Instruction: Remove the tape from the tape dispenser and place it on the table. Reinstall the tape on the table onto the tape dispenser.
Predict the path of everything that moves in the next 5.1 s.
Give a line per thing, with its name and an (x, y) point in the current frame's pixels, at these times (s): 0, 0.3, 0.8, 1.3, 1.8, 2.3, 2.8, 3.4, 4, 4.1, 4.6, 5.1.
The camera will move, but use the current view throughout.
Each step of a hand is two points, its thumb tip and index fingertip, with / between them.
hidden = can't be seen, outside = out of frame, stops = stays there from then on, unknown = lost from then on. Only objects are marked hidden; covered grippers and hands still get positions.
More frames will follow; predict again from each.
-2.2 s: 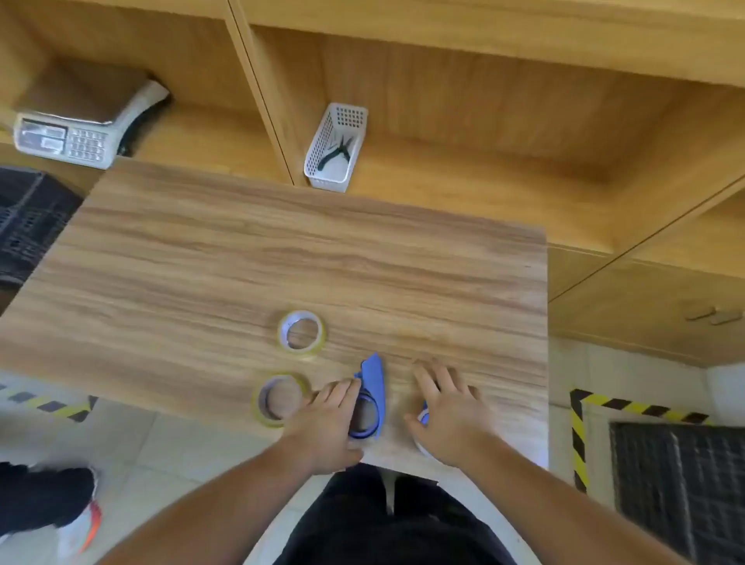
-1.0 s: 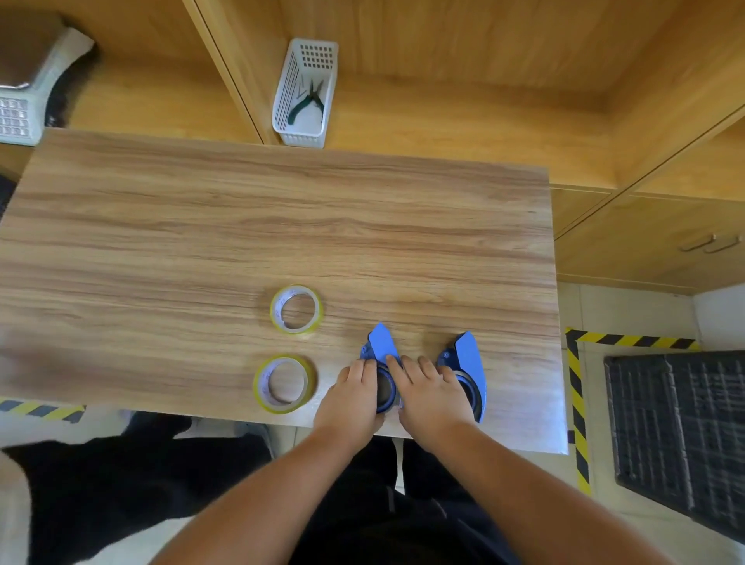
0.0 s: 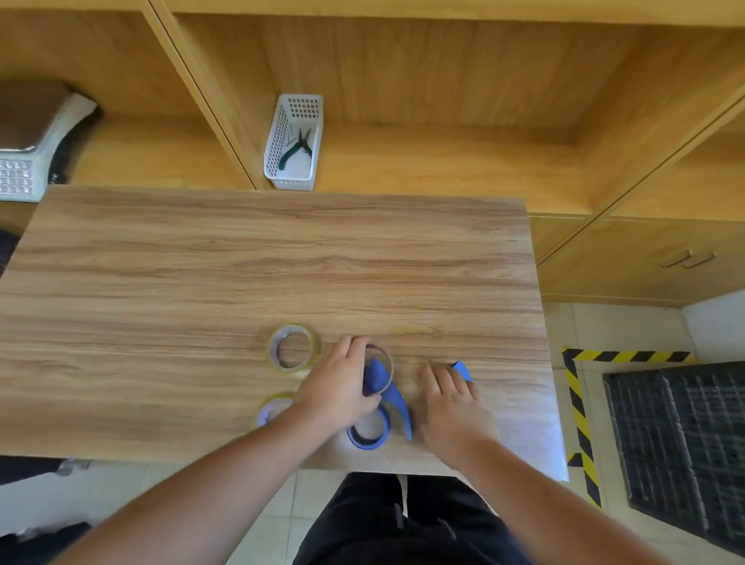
blue tape dispenser: (461, 373) (461, 373) (461, 373) (461, 373) (461, 373) (477, 401) (475, 403) (460, 404) stops
thin clear tape roll with red print: (371, 369) (378, 302) stops
clear tape roll with white core: (450, 426) (450, 426) (450, 426) (450, 426) (459, 428) (457, 431) (465, 431) (472, 350) (460, 304) (458, 306) stops
left hand: (379, 394)/(370, 341) (391, 326)/(376, 284) (388, 316)/(372, 283) (424, 369)/(416, 325) (462, 450)/(446, 390) (458, 451)/(450, 394) (463, 449)/(456, 392) (481, 371)/(467, 312) (468, 325)/(454, 280) (465, 327)/(454, 283) (459, 329)/(451, 280) (363, 355)/(337, 308)
right hand: (425, 410)/(427, 359) (464, 403)/(465, 350) (497, 418)/(503, 369) (489, 421)/(485, 371) (480, 441)/(473, 387) (504, 438)/(482, 385) (506, 437)/(483, 383) (514, 406)/(520, 352) (528, 400)/(537, 374) (529, 398)/(538, 374) (508, 383)/(512, 361) (438, 390)/(441, 369)

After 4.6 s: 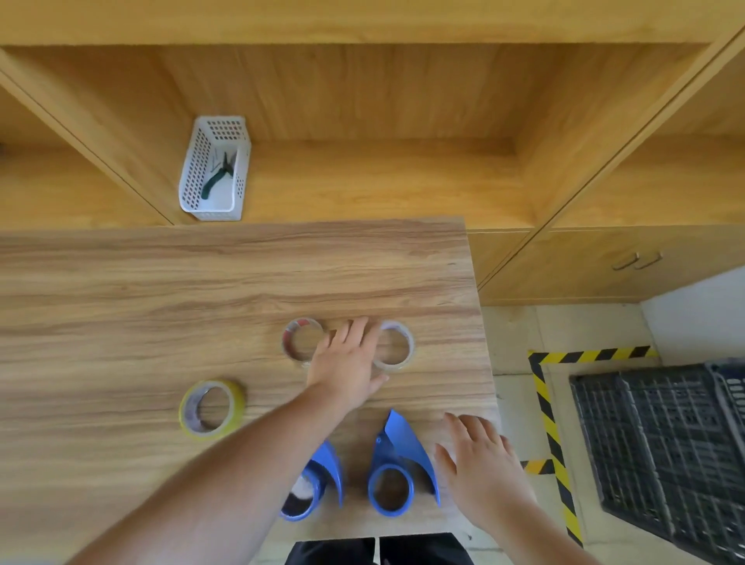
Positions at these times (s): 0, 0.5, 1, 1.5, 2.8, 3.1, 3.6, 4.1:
yellow tape roll: (212, 408) (212, 408) (222, 404) (261, 464) (293, 496) stops
yellow tape roll: (197, 502) (197, 502) (197, 502) (197, 502) (197, 502) (193, 503) (202, 497) (372, 516)
left hand: (390, 373)/(379, 319) (284, 414)/(255, 361) (222, 438)/(218, 376) (262, 503)/(255, 426) (268, 517)/(246, 458) (213, 537)/(192, 461) (214, 536)/(198, 454) (376, 552)/(367, 459)
right hand: (436, 439)/(446, 407) (357, 458)/(370, 423) (351, 466)/(358, 430) (352, 508)/(346, 459) (349, 520)/(331, 471) (367, 524)/(351, 470) (426, 522)/(413, 469) (444, 504)/(420, 455)

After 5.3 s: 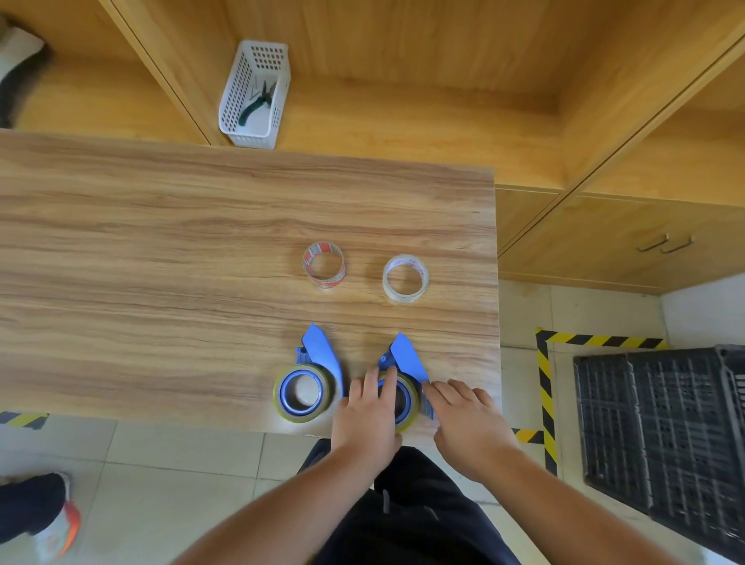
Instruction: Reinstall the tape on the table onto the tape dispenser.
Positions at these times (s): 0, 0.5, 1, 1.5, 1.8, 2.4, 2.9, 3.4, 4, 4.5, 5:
blue tape dispenser: (314, 368) (314, 368) (312, 364) (311, 359) (323, 341) (348, 297) (327, 320) (299, 341) (273, 378) (283, 370) (256, 393)
blue tape dispenser: (405, 373) (371, 369) stops
yellow tape roll: (303, 393) (303, 393) (306, 392) (304, 388) (314, 371) (324, 333) (321, 374) (297, 397) (290, 420) (295, 423) (279, 455)
left hand: (396, 428)/(389, 363) (295, 395)/(277, 367) (294, 383)/(287, 372) (297, 381)/(288, 372) (306, 367)/(293, 355) (305, 328)/(290, 328) (288, 362)/(295, 328) (260, 354)/(262, 359) (273, 328)/(278, 331) (239, 283)/(228, 292) (254, 330)/(252, 333)
right hand: (441, 422)/(425, 376) (359, 399)/(354, 357) (313, 380)/(339, 348) (306, 376)/(330, 352) (317, 364)/(336, 327) (340, 320)/(340, 301) (321, 370)/(306, 348) (305, 388)/(286, 385) (287, 417)/(266, 408) (285, 412)/(284, 406) (288, 436)/(274, 431)

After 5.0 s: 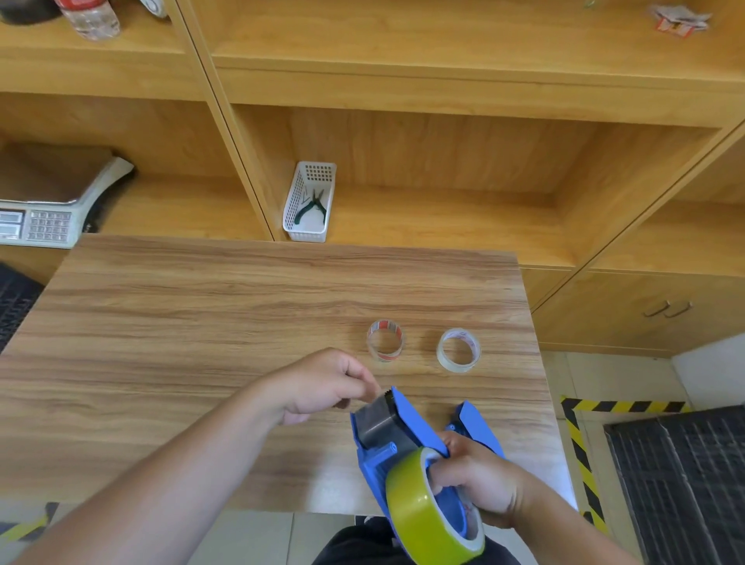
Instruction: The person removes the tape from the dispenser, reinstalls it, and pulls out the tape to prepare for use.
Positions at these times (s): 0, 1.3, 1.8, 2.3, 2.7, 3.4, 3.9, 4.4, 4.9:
blue tape dispenser: (402, 452) (378, 438) (378, 435) (363, 431) (363, 434) (407, 428) stops
blue tape dispenser: (474, 429) (474, 429) (474, 429) (474, 429) (474, 429) (474, 429) (483, 435) (511, 417) (544, 385)
yellow tape roll: (434, 508) (382, 484) (373, 472) (363, 468) (362, 470) (370, 469) stops
yellow tape roll: (465, 475) (465, 475) (465, 475) (465, 475) (465, 475) (465, 475) (467, 473) (493, 453) (520, 422)
left hand: (374, 397)/(380, 400) (342, 416)/(374, 428) (337, 464)/(348, 459) (341, 468)/(355, 457) (344, 478)/(358, 460) (442, 468)/(435, 446) (454, 464)/(436, 446) (484, 447)/(461, 431) (509, 424)/(488, 413)
right hand: (431, 492)/(425, 486) (382, 477)/(374, 464) (377, 459)/(384, 448) (374, 455)/(383, 427) (373, 458)/(383, 425) (478, 431)/(495, 401) (479, 464)/(485, 426) (500, 448)/(501, 408) (521, 414)/(516, 394)

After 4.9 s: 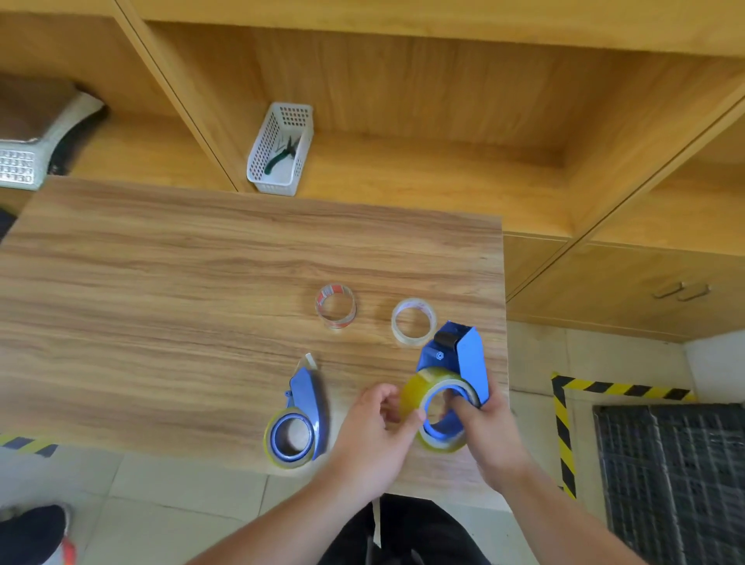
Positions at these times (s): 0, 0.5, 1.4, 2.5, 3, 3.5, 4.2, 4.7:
blue tape dispenser: (454, 375) (433, 393) (405, 427) (403, 429) (395, 444) (404, 439) (407, 423) (407, 429)
yellow tape roll: (439, 409) (442, 441) (425, 466) (420, 485) (431, 508) (445, 504) (394, 463) (395, 458)
left hand: (423, 411)/(407, 396) (429, 427)/(428, 392) (401, 406)/(397, 415) (361, 340)/(355, 345) (358, 401)/(387, 407) (396, 414)/(411, 410) (348, 422)/(373, 427) (357, 471)/(374, 454)
right hand: (450, 400)/(448, 377) (437, 438)/(414, 416) (407, 465)/(384, 455) (408, 469)/(401, 462) (420, 489)/(404, 475) (403, 472)/(375, 463) (398, 451)/(396, 430) (408, 449)/(419, 437)

